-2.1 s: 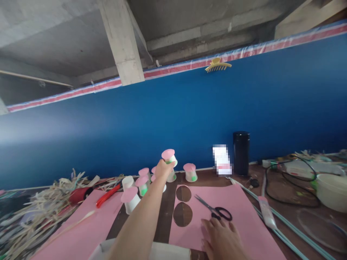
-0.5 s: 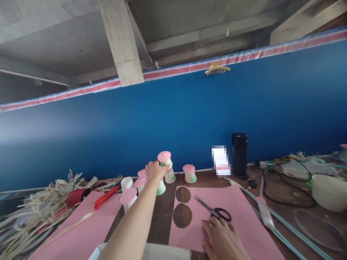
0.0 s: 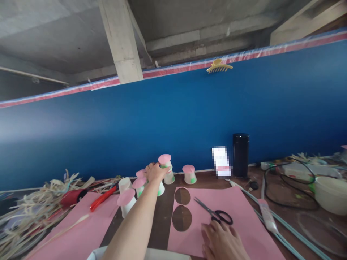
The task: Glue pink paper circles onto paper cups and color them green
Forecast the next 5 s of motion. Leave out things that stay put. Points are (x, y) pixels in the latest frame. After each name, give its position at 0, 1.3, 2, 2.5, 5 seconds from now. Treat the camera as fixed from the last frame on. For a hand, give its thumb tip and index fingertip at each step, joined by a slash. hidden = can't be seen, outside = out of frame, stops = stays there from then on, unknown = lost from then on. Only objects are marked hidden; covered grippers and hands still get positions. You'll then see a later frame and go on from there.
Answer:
paper cup with pink top: (166, 163) (167, 167) (167, 167) (166, 164) (187, 198)
left hand: (169, 167)/(161, 165) (169, 170)/(162, 169) (169, 170)/(162, 168) (169, 167)/(161, 165) (187, 203)/(192, 203)
right hand: (210, 242)/(203, 228) (210, 243)/(203, 228) (210, 243)/(202, 227) (210, 243)/(202, 228) (205, 214)/(199, 209)

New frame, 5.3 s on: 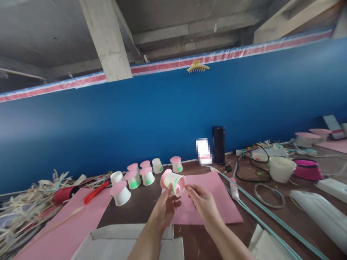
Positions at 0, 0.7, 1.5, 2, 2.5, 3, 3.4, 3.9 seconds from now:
paper cup with pink top: (173, 182) (175, 183) (176, 183) stops
left hand: (171, 185)/(176, 185) (172, 185)/(178, 187) (174, 186)/(179, 188) (175, 187)/(180, 188) (174, 186)/(180, 187) (175, 186)/(181, 186) (178, 188)/(182, 190) (178, 187)/(182, 183)
right hand: (187, 186)/(185, 189) (185, 194)/(180, 188) (187, 195)/(185, 182) (187, 196)/(185, 183) (185, 196)/(182, 188) (184, 196)/(183, 188) (186, 197)/(188, 198) (188, 193)/(185, 194)

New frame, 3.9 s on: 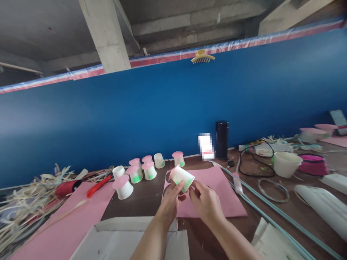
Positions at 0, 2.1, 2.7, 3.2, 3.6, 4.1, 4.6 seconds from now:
paper cup with pink top: (182, 178) (156, 182) stops
pink paper circle: hidden (186, 176) (187, 184) (186, 184) (186, 184) (184, 187) (185, 187)
left hand: (182, 181)/(185, 178) (182, 180)/(182, 183) (182, 183)/(180, 186) (180, 182)/(179, 185) (180, 182)/(181, 186) (177, 180)/(181, 181) (177, 179)/(182, 181)
right hand: (191, 188)/(189, 188) (193, 180)/(200, 188) (191, 182)/(193, 183) (191, 183)/(192, 182) (188, 186)/(191, 184) (192, 181)/(190, 180) (188, 185)/(187, 182)

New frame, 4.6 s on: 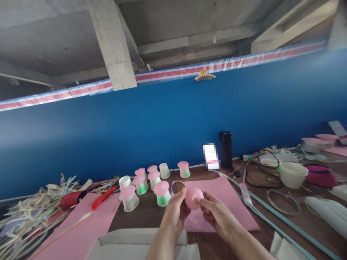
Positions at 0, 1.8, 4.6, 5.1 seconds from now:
paper cup with pink top: (163, 194) (163, 194) (165, 169) (165, 169)
white and green paper cup: (164, 170) (167, 167) (196, 189) (196, 189)
left hand: (185, 189)/(190, 191) (194, 191)/(190, 199) unknown
right hand: (196, 196)/(195, 193) (167, 164)/(170, 161) (166, 168)/(170, 165) (167, 169)/(170, 166)

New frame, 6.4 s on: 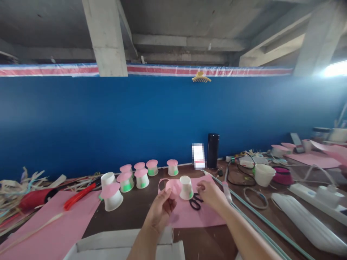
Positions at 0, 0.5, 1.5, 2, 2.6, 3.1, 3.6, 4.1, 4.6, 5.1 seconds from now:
pink paper circle: (173, 188) (175, 188) (185, 199) (174, 195) (172, 192) (173, 194) (176, 195) (172, 192) stops
black-handled scissors: (194, 200) (194, 200) (194, 200) (194, 200) (193, 199) (200, 186) (184, 197) (185, 195) (179, 201) (178, 202)
left hand: (170, 189)/(170, 189) (172, 190)/(170, 191) (184, 197)/(186, 195) (174, 189)/(174, 187) (169, 187)/(171, 186) (173, 187)/(174, 187) (174, 191)/(180, 188) (170, 186)/(175, 184) (168, 186)/(171, 185) (170, 186)/(172, 185)
right hand: (201, 189)/(199, 186) (202, 187)/(199, 185) (190, 199)/(187, 187) (199, 192)/(198, 181) (199, 203)/(196, 194) (203, 189)/(200, 188) (187, 199)/(182, 193) (184, 195)/(184, 186) (186, 204)/(179, 200) (186, 206)/(179, 199)

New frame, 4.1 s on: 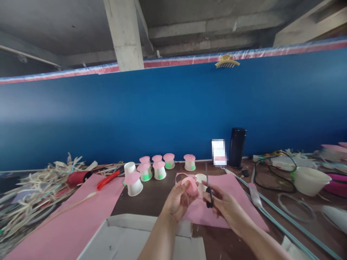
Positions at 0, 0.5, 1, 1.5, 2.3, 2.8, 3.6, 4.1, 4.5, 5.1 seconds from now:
pink paper circle: (190, 186) (187, 185) (188, 187) (188, 187) (188, 187) (188, 187) (191, 185) (201, 190) (208, 196) (208, 198)
black-handled scissors: (208, 191) (203, 198) (201, 198) (200, 199) (201, 199) (203, 197) (221, 192) stops
left hand: (189, 181)/(193, 179) (187, 180)/(189, 179) (189, 181)/(190, 180) (189, 181)/(190, 181) (189, 182)/(190, 181) (189, 181)/(189, 180) (189, 182)/(189, 182) (197, 188)/(195, 189) (205, 193)/(206, 192) (205, 193)/(205, 196)
right hand: (204, 191)/(202, 182) (206, 201)/(198, 196) (206, 203)/(198, 195) (207, 204)/(197, 195) (204, 202)/(198, 196) (206, 199)/(200, 193) (220, 195)/(228, 202) (216, 185)/(214, 189) (209, 189)/(214, 198) (210, 191)/(216, 199)

